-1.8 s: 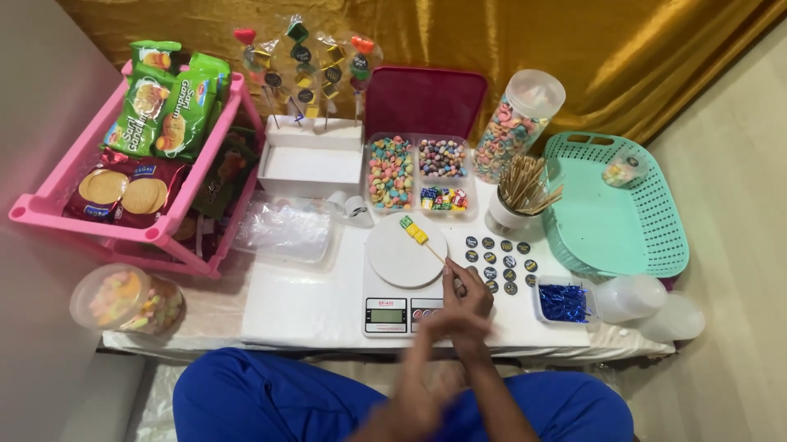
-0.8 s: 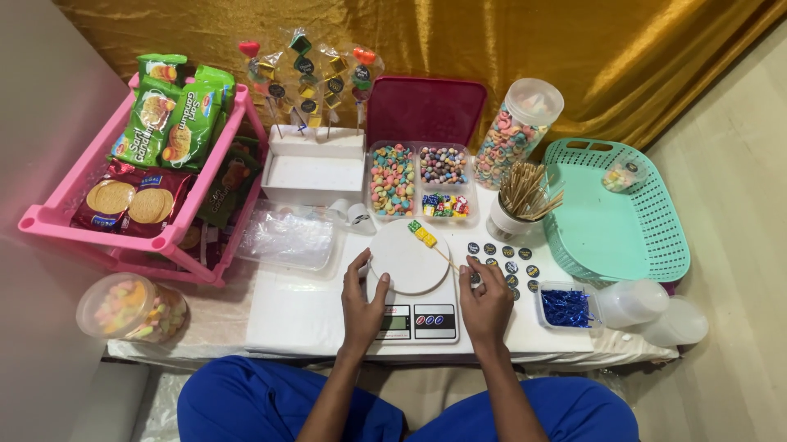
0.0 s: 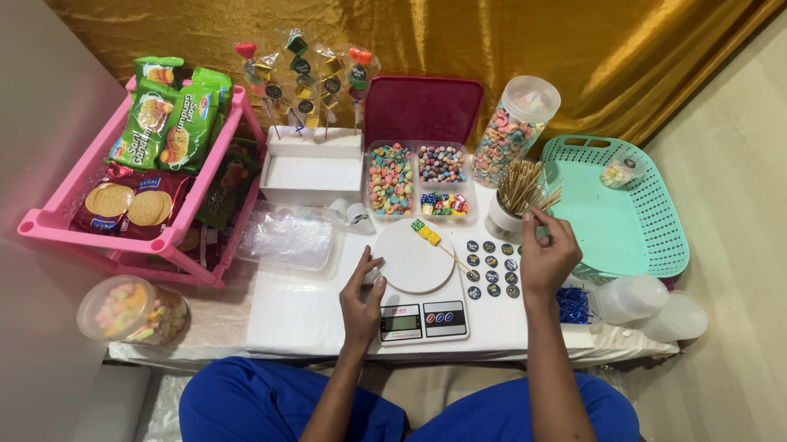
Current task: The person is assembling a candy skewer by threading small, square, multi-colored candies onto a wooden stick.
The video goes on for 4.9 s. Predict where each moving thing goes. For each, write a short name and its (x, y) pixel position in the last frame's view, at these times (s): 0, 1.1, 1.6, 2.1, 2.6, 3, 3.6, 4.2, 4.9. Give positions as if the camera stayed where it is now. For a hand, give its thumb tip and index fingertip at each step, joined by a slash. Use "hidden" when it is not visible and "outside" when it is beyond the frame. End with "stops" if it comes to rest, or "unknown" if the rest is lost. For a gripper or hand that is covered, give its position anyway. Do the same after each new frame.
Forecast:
wooden skewer stick: (532, 206) (520, 210) (502, 235) (495, 256) (474, 242) (470, 245) (464, 249) stops
left hand: (385, 276)/(384, 260) (382, 276)/(383, 262) (381, 275)/(383, 263) (380, 275)/(384, 264) (380, 276)/(385, 264) (382, 276)/(387, 264) (382, 258)/(388, 257) (394, 228)/(397, 224) (428, 199)/(432, 195)
right hand: (528, 217)/(534, 210) (533, 264)/(538, 248) (503, 266)/(506, 256) (482, 280)/(488, 279) (471, 281)/(473, 273) (464, 281)/(466, 278) stops

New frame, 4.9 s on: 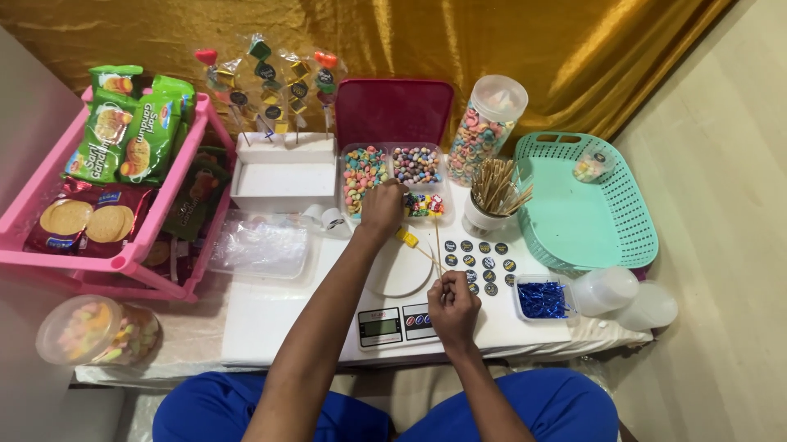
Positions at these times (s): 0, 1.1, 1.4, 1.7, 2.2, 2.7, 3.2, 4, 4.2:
wooden skewer stick: (438, 252) (439, 253) (431, 258) (403, 262) (386, 272) stops
blue square candy: hidden hidden (389, 206) (348, 258) (346, 256) (349, 256) (348, 257) (359, 263) (360, 265)
left hand: (403, 200)/(407, 195) (406, 198)/(406, 198) (383, 201)/(384, 190) (354, 264)/(348, 250) (346, 264)/(345, 250) (346, 263)/(350, 252) (349, 264)/(351, 250) (360, 272)/(356, 251) (361, 274)/(358, 254)
right hand: (440, 281)/(439, 284) (439, 280)/(439, 285) (436, 281)/(431, 285) (429, 284)/(421, 282) (421, 287)/(410, 283) (420, 288)/(409, 285) (422, 289)/(411, 286) (420, 287)/(409, 284) (416, 287)/(405, 284)

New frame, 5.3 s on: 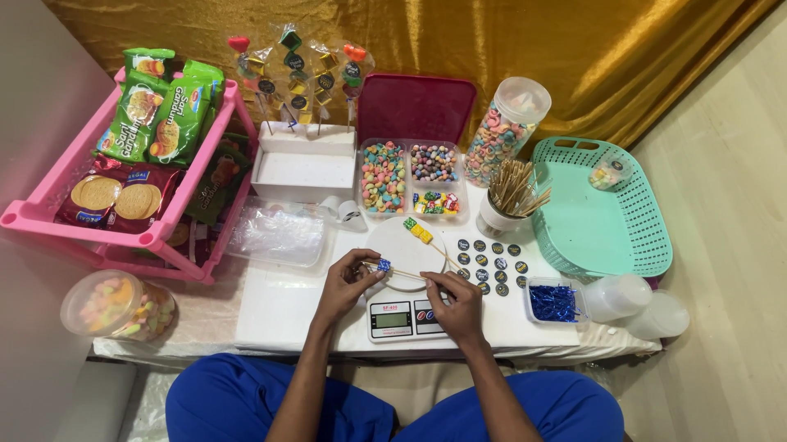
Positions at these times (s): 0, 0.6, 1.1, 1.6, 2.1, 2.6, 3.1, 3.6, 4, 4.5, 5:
left hand: (384, 275)/(378, 255) (384, 278)/(379, 261) (385, 278)/(379, 261) (384, 278)/(379, 259) (384, 277)/(378, 259) (384, 278)/(380, 259) (384, 277)/(380, 258) (379, 267)/(377, 251) (366, 259)/(374, 252) (359, 255)/(367, 248) (385, 218)/(385, 216)

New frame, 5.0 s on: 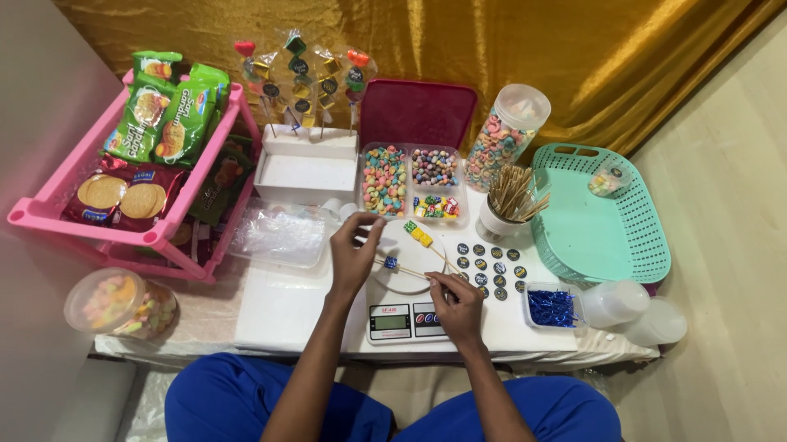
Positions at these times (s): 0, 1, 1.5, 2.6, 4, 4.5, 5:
left hand: (382, 223)/(382, 222) (427, 213)/(432, 210) (425, 196)/(428, 196) (357, 259)/(366, 253) (367, 265)/(367, 254) (373, 268)/(370, 255) (376, 274)/(370, 252)

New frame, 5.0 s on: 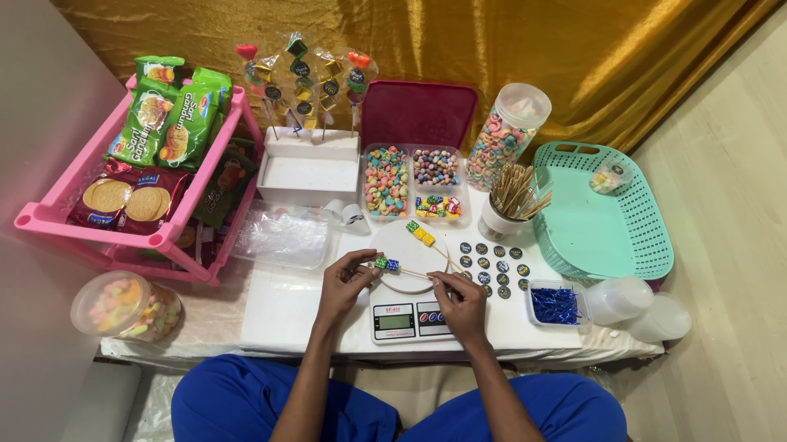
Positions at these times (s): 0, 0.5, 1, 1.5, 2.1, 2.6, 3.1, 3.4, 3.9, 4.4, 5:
left hand: (381, 272)/(375, 250) (379, 270)/(373, 247) (376, 267)/(371, 251) (378, 269)/(376, 259) (380, 269)/(377, 259) (392, 274)/(384, 247) (402, 277)/(399, 260) (396, 281)/(397, 259) (397, 280)/(398, 253) (398, 279)/(400, 255) (380, 264)/(373, 239)

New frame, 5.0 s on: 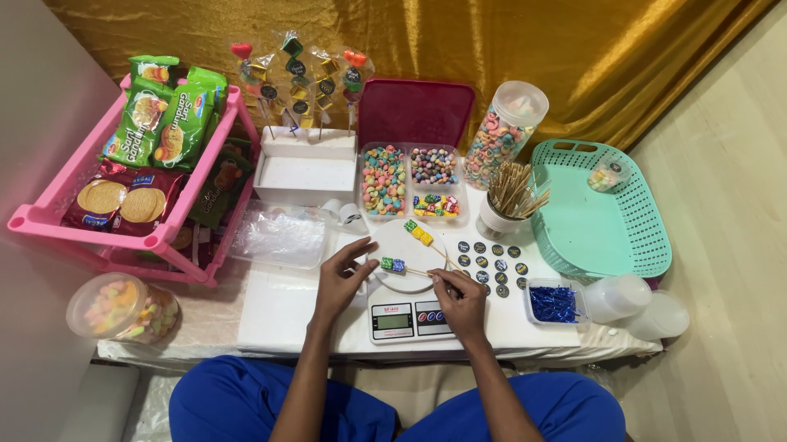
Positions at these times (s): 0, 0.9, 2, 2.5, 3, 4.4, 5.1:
wooden skewer stick: (409, 270) (421, 268) (415, 265) (411, 266) (410, 268) (411, 266) (426, 255)
blue square candy: (398, 266) (405, 263) (404, 261) (401, 261) (401, 263) (399, 261) (417, 247)
green square candy: (387, 263) hidden (392, 258) (390, 257) (390, 259) (388, 257) (408, 241)
red square candy: hidden hidden (368, 230) (369, 253) (372, 255) (377, 254) (400, 235)
left hand: (377, 264)/(370, 239) (436, 203)/(427, 198) (367, 229)/(366, 222) (364, 246)/(364, 245) (370, 250)/(368, 249) (375, 258)/(374, 248) (367, 254)/(371, 250)
right hand: (437, 277)/(430, 272) (444, 277)/(437, 273) (442, 276)/(435, 271) (440, 276)/(432, 272) (439, 277)/(432, 272) (438, 276)/(431, 270) (449, 272)/(444, 263)

